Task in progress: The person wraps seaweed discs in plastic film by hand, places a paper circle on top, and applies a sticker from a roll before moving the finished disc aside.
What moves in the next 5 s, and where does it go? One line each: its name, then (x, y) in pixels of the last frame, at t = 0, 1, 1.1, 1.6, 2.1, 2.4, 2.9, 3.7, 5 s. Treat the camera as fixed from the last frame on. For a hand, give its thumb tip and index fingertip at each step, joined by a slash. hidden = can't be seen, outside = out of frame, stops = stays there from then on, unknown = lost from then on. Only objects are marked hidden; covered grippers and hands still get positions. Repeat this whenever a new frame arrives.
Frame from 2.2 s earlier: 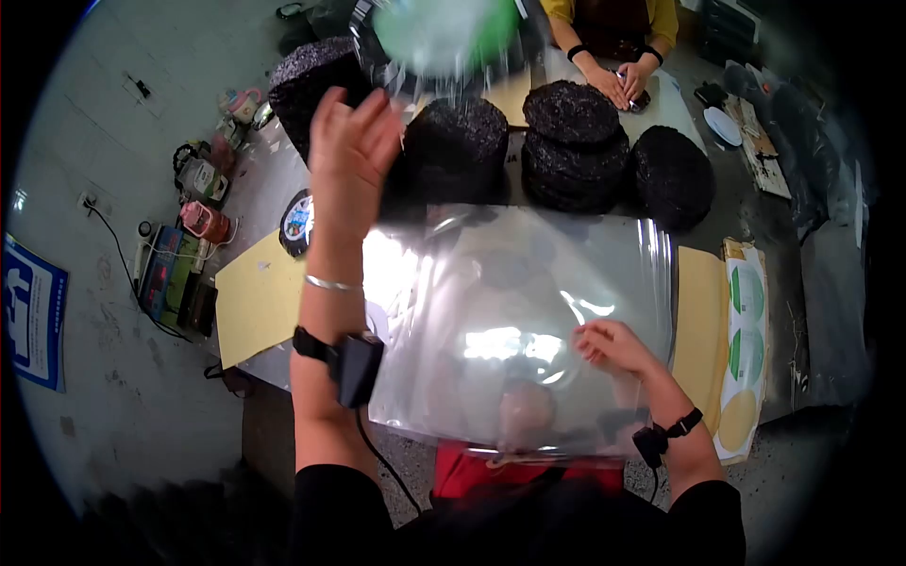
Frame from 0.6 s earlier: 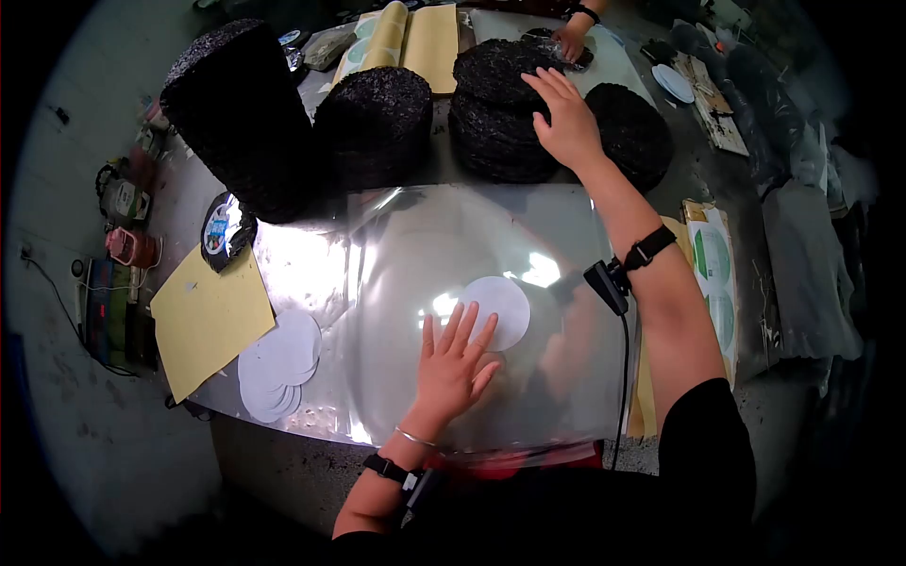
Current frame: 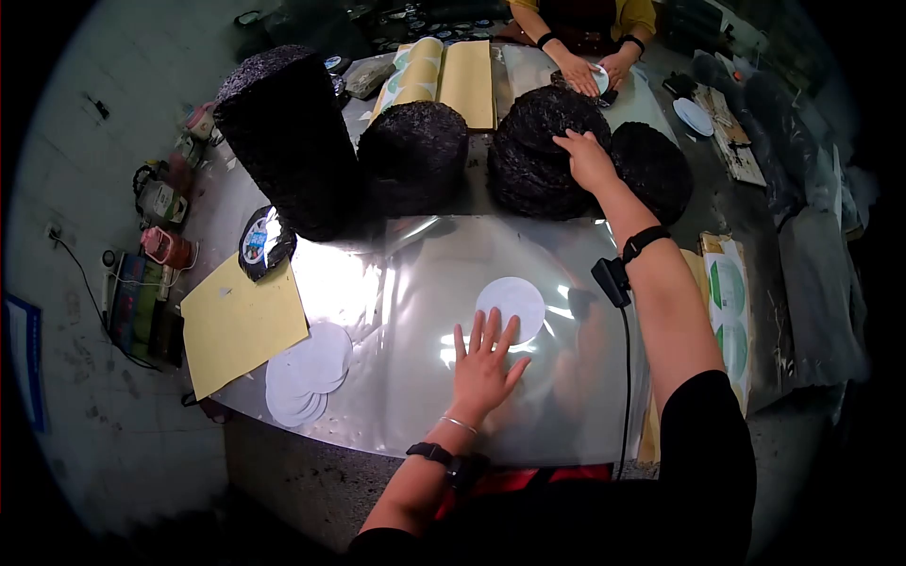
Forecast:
black seaweed disc: (556, 120) (502, 333) (503, 334) (494, 355) (497, 351) (500, 354) (502, 359) (499, 351) (496, 345)
clear plastic film sheet: (510, 333) (502, 354) (507, 351) (497, 359) (504, 348) (510, 347) (513, 348) (504, 329) (497, 347)
left hand: (525, 360)/(515, 318) (396, 438)/(400, 429) (396, 435)/(395, 428) (432, 343)/(429, 340) (490, 404)/(476, 368) (489, 382)/(461, 347) (492, 380)/(479, 355) (501, 370)/(498, 330) (503, 367)/(503, 328)
right hand: (573, 155)/(555, 133) (476, 350)/(470, 314) (476, 350)/(471, 314) (481, 370)/(472, 354) (499, 390)/(477, 365) (497, 365)/(472, 331) (513, 374)/(520, 362) (501, 363)/(508, 332) (504, 357)/(505, 340)

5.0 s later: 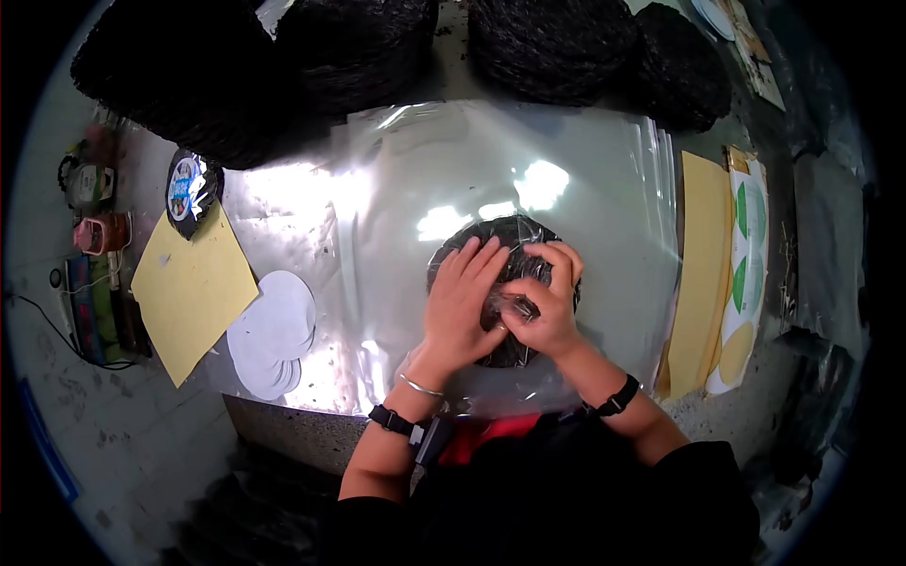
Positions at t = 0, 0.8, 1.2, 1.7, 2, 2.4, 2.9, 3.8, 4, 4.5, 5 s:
black seaweed disc: (552, 31) (552, 31) (552, 31) (552, 31) (552, 31) (552, 31) (552, 31) (552, 31) (552, 31) (552, 31) (552, 10)
white paper circle: hidden hidden hidden hidden hidden hidden hidden hidden (278, 321) (268, 340) (278, 339)
round green sticker: (747, 284) (747, 284) (753, 285) (780, 295) (630, 265) (505, 296) (496, 289) hidden hidden hidden hidden
left hand: (511, 312)/(510, 264) (511, 315)/(521, 277) (511, 311)/(519, 282) (504, 304)/(516, 280) (506, 303)/(518, 279) (504, 306)/(506, 265) (482, 378)/(480, 333) (195, 116)/(180, 105) (314, 320)/(291, 308) (293, 321)/(286, 331) (274, 348)/(272, 344)
right hand: (511, 297)/(512, 279) (502, 330)/(512, 297) (732, 294)/(749, 282) (791, 314)/(786, 312) (616, 350)/(646, 295) (498, 303)/(504, 239) (465, 311)/(450, 263) (659, 278)/(643, 285) (621, 311)/(610, 320) (592, 60)/(600, 39) (570, 38)/(557, 27)

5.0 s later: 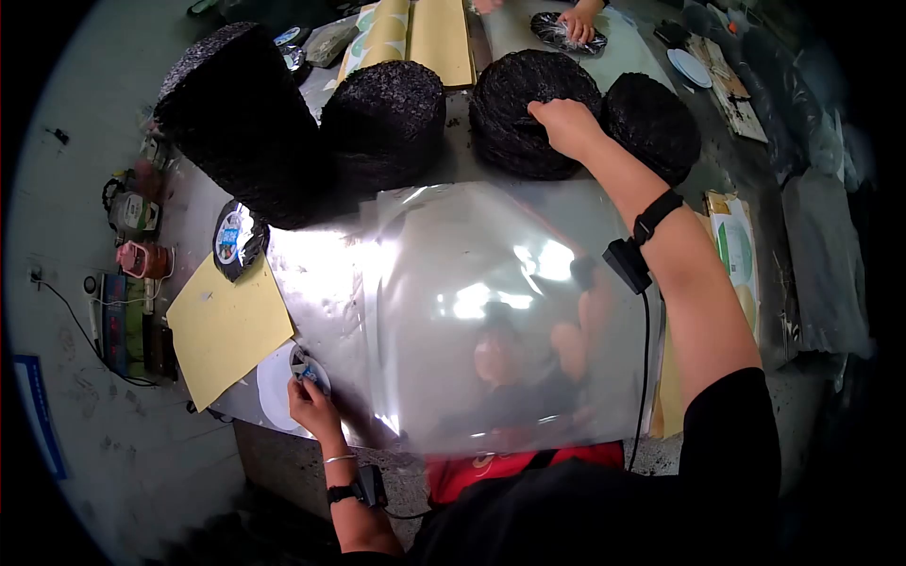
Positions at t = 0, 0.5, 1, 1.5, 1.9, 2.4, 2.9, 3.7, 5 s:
black seaweed disc: (535, 99) (643, 242) (490, 307) (507, 310) (511, 318) (514, 326) (510, 328) (513, 337) (510, 328)
white paper circle: (307, 372) (489, 323) hidden hidden hidden hidden hidden hidden hidden
clear plastic film sheet: (507, 314) (507, 314) (507, 314) (507, 314) (512, 324) (516, 321) (517, 316) (517, 307) (512, 336)
left hand: (303, 379)/(301, 377) (494, 355)/(499, 346) (438, 389)/(430, 379) (414, 416)/(417, 398) (411, 440)/(411, 433) (431, 384)/(431, 381) (512, 377)/(502, 352) (503, 362)/(483, 332) (512, 344)/(501, 300)
right hand: (549, 123)/(539, 114) (665, 305)/(675, 282) (507, 371)/(490, 347) (479, 332)/(467, 293) (485, 340)/(471, 306) (488, 353)/(474, 319) (509, 365)/(493, 338) (560, 358)/(571, 356) (522, 338)/(514, 299)

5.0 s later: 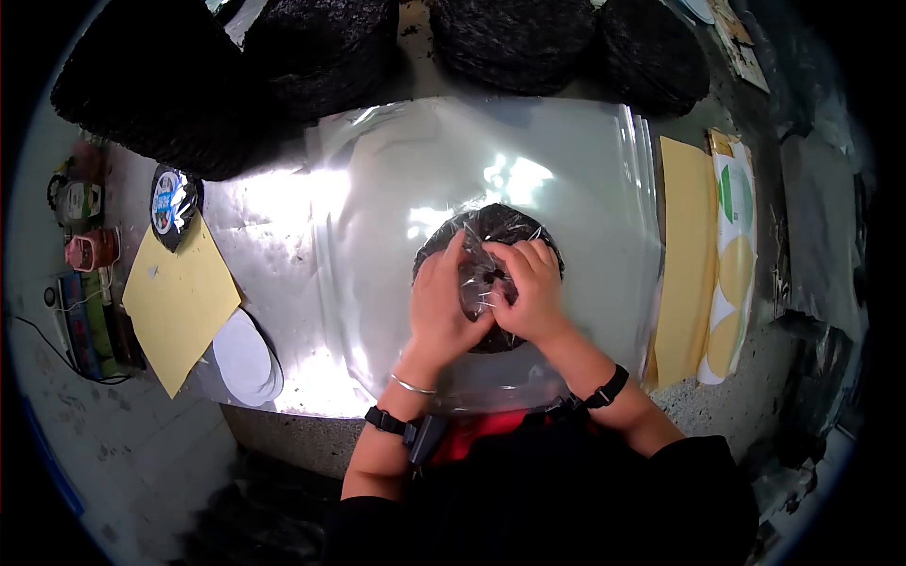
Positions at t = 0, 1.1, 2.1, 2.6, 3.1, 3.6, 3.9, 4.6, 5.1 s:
round green sticker: (736, 197) (736, 197) (736, 197) (736, 197) (743, 195) (751, 202) (737, 261) (473, 280) (477, 295)
left hand: (491, 297)/(477, 245) (498, 298)/(503, 252) unknown
right hand: (503, 287)/(492, 241) (535, 318)/(529, 276) (713, 204)/(722, 186) (710, 201)/(720, 185) (732, 195)/(737, 188) (770, 225)/(763, 231) (727, 296)/(729, 259) (453, 289)/(453, 227) (486, 388)/(466, 368)

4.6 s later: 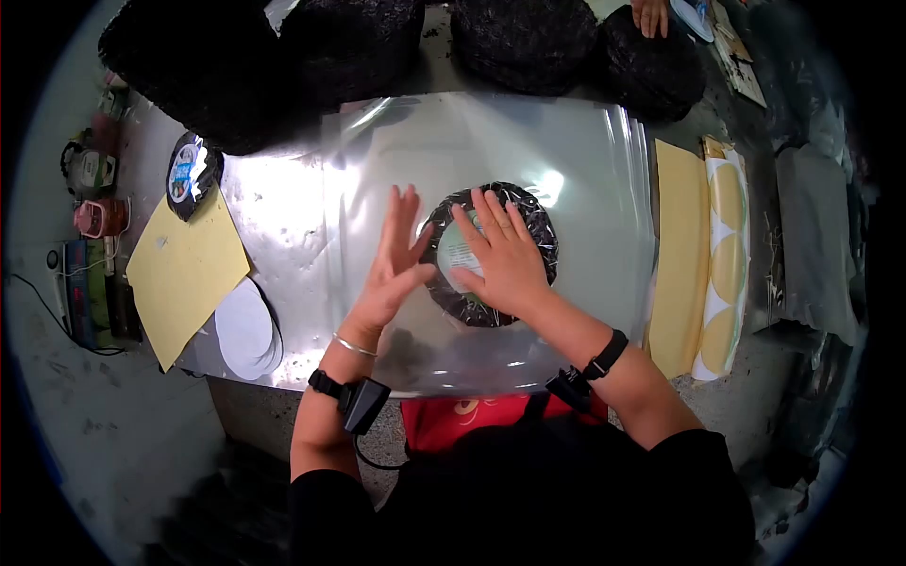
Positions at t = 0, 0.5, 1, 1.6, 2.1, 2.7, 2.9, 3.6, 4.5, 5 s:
black seaweed disc: (524, 28) (524, 28) (524, 28) (524, 28) (523, 7) (475, 256) (485, 242) (492, 240) (493, 248) (494, 252)
white paper circle: (243, 323) (243, 323) (243, 323) (243, 322) (432, 239) hidden hidden hidden hidden hidden
round green sticker: (477, 255) (480, 273) hidden hidden hidden hidden hidden hidden hidden hidden
left hand: (424, 255)/(407, 188) (440, 254)/(410, 210) (327, 94)/(305, 64) (269, 318)/(269, 327) (441, 288)/(438, 278) (416, 322)/(394, 295) (438, 312)/(409, 282) (388, 380)/(387, 370) (402, 363)/(406, 354) (439, 268)/(435, 264)
right hand: (458, 264)/(462, 205) (485, 364)/(466, 343) (566, 318)/(552, 312) (592, 142)/(587, 124) (562, 31)/(549, 21) (490, 336)/(479, 302) (468, 280)/(458, 233) (472, 277)/(461, 233) unknown

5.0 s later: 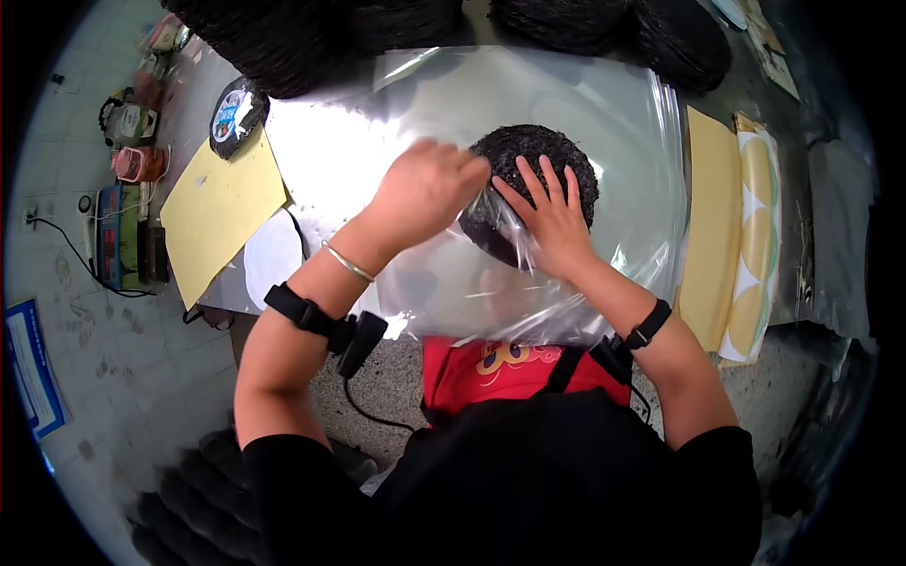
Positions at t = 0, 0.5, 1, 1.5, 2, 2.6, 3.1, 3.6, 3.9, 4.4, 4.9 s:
clear plastic film sheet: (535, 195) (532, 195) (536, 195) (537, 187) (527, 178) (532, 182) (544, 176) (534, 192) (531, 211) stops
left hand: (473, 188)/(469, 183) (512, 265)/(508, 232) (508, 239)/(493, 195) (512, 239)/(484, 193) (518, 238)/(490, 194) (521, 241)/(512, 177) (532, 229)/(512, 171) (529, 218)/(533, 176) (530, 219)/(528, 175) (533, 215)/(532, 175) (526, 238)/(540, 162)
right hand: (509, 227)/(498, 181) (531, 259)/(527, 222) (537, 350)/(523, 313) (565, 251)/(578, 242) (529, 230)/(548, 195) (557, 242)/(597, 191) (540, 218)/(550, 178) (543, 218)/(548, 176) (542, 222)/(550, 179) (550, 217)/(561, 180) (541, 206)/(546, 174)

